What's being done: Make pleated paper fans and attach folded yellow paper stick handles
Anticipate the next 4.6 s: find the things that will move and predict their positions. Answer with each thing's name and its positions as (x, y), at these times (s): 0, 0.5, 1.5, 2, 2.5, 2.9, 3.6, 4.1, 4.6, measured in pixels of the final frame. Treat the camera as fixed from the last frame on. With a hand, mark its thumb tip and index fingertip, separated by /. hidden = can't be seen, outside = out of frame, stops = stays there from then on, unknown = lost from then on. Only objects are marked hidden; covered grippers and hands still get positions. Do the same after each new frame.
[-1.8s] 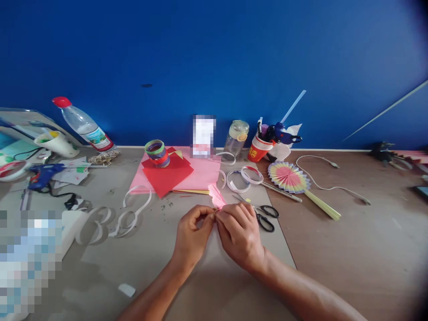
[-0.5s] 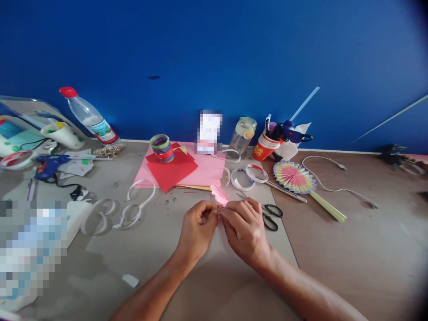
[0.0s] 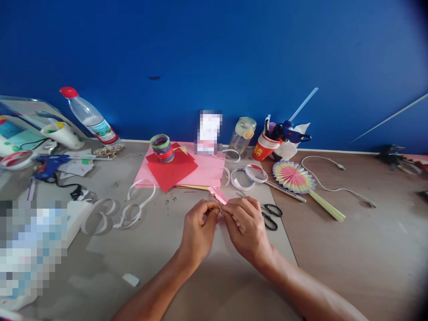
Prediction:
pink, red and yellow pleated paper fan: (219, 197) (219, 198) (230, 226) (239, 219) (255, 231) (252, 231) (242, 217) (238, 222) (230, 226)
left hand: (217, 210)/(223, 211) (218, 210)/(222, 211) (222, 201)/(231, 204) (229, 197)/(237, 199) (242, 198)/(248, 200) (234, 199)/(243, 203) (228, 200)/(226, 210) (201, 182)/(194, 185) (228, 203)/(228, 199)
right hand: (226, 210)/(220, 211) (227, 211)/(220, 212) (229, 206)/(229, 204) (239, 198)/(237, 197) (252, 202)/(245, 204) (252, 203)/(248, 206) (243, 191)/(241, 193) (242, 198)/(240, 198) (233, 202)/(229, 199)

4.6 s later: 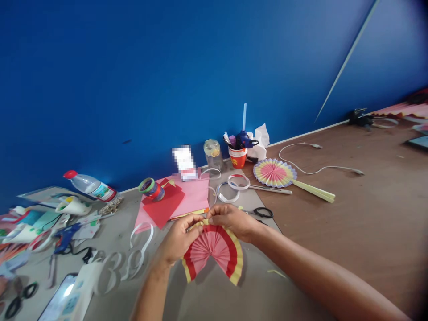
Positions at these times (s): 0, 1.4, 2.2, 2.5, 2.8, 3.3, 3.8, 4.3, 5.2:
pink, red and yellow pleated paper fan: (213, 247) (216, 249) (215, 247) (217, 250) (213, 242) (213, 245) (213, 243) (213, 241) (212, 234)
left hand: (206, 225)/(209, 221) (210, 225)/(207, 230) (207, 226)/(206, 228) (205, 223)/(205, 227) (201, 220)/(201, 226) (204, 221)/(204, 225) (203, 220)/(204, 222) (201, 219)/(204, 220) (197, 217)/(197, 203)
right hand: (210, 223)/(208, 221) (213, 225)/(213, 231) (210, 228)/(209, 230) (209, 223)/(204, 215) (213, 227)/(206, 221) (215, 227)/(205, 210) (215, 227)/(204, 210) (214, 228)/(206, 211) (213, 223)/(208, 207)

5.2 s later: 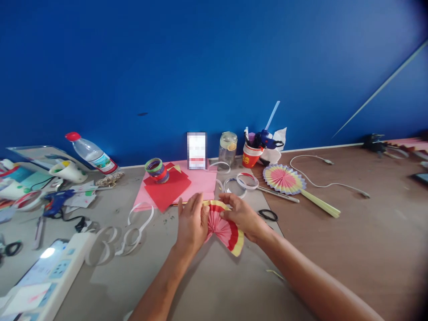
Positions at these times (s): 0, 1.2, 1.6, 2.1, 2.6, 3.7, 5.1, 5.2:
pink, red and yellow pleated paper fan: (219, 225) (220, 191) (231, 217) (217, 195) (211, 187) (213, 194) stops
left hand: (205, 206)/(206, 192) (206, 204)/(207, 210) (215, 213)/(213, 222) (204, 203)/(203, 208) (202, 201)/(201, 203) (202, 202)/(208, 201) (217, 208)/(216, 203) (220, 208)/(217, 203)
right hand: (222, 215)/(218, 199) (245, 185)/(248, 173) (232, 198)/(223, 193) (246, 179)/(244, 176) (222, 204)/(225, 206) (247, 183)/(224, 195) (228, 199)/(227, 205) (228, 199)/(228, 205)

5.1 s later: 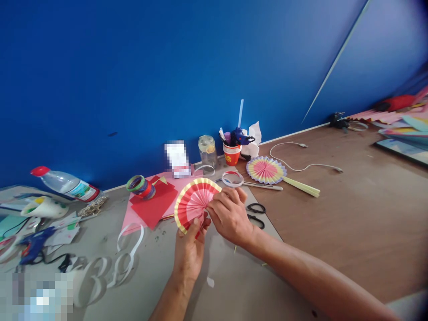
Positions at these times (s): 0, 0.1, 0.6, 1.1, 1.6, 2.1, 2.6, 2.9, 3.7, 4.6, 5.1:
pink, red and yellow pleated paper fan: (197, 202) (197, 202) (199, 205) (197, 207) (217, 186) (230, 176) (229, 178) (228, 178) (226, 235) (212, 233) (212, 233)
left hand: (200, 217)/(199, 212) (203, 216)/(201, 211) (210, 218)/(212, 210) (211, 219)/(215, 213) (197, 215)/(202, 213) (201, 215)/(200, 216) (203, 216)/(204, 216) (204, 218)/(204, 218) (195, 264)/(196, 242) (191, 264)/(197, 251) (193, 238)/(196, 227)
right hand: (211, 206)/(211, 211) (211, 205)/(212, 211) (211, 205)/(211, 210) (211, 207)/(208, 213) (213, 203)/(211, 207) (255, 169)/(251, 163) (246, 185)/(248, 180) (239, 183)/(240, 181) (223, 226)/(206, 217) (234, 219)/(225, 216) unknown

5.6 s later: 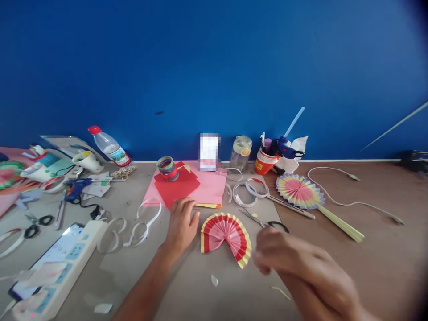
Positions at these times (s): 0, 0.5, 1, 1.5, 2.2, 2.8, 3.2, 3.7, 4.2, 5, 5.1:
thin stack of yellow paper sheets: (204, 205) (204, 205) (204, 205) (204, 205) (204, 205) (204, 205) (204, 205) (204, 205) (212, 202) (200, 208) (199, 211)
left hand: (196, 212)/(199, 204) (190, 204)/(192, 195) (196, 207)/(198, 199) (195, 204)/(203, 200) (206, 201)/(209, 200) (202, 201)/(206, 204) (206, 205)/(206, 205) (202, 198)/(203, 203) (202, 202)/(205, 205) (196, 218)/(201, 221) (190, 226)/(196, 229)
right hand: (274, 265)/(254, 260) (243, 202)/(232, 199) (242, 204)/(232, 197) (239, 205)/(231, 201) (238, 206)/(231, 204) (237, 207)/(231, 205) (237, 207)/(230, 205) (236, 207)/(230, 205) (236, 202)/(229, 201) (221, 197)/(212, 194) (222, 197)/(212, 195)

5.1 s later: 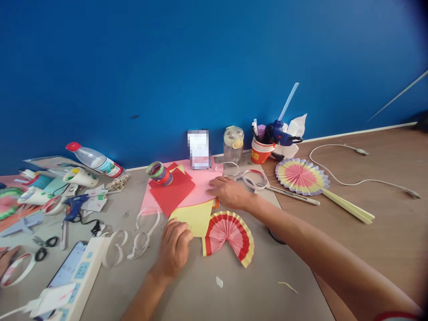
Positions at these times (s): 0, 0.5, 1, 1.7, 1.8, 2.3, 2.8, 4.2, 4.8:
thin stack of yellow paper sheets: (193, 218) (186, 233) (158, 210) (200, 191) (201, 203) stops
single yellow paper sheet: hidden hidden hidden hidden (201, 185) (227, 268) (233, 277) (227, 278) (228, 275)
left hand: (186, 234)/(193, 236) (172, 255)/(185, 250) (118, 211)/(119, 210) (194, 207)/(199, 207) (188, 205)/(193, 203) (190, 288)/(206, 285) outside/(232, 308) outside (222, 320)/(227, 318)
right hand: (218, 195)/(208, 195) (219, 196)/(208, 195) (219, 197)/(209, 195) (226, 201)/(222, 195) (227, 198)/(221, 187) (263, 297)/(252, 295) (257, 320)/outside outside outside

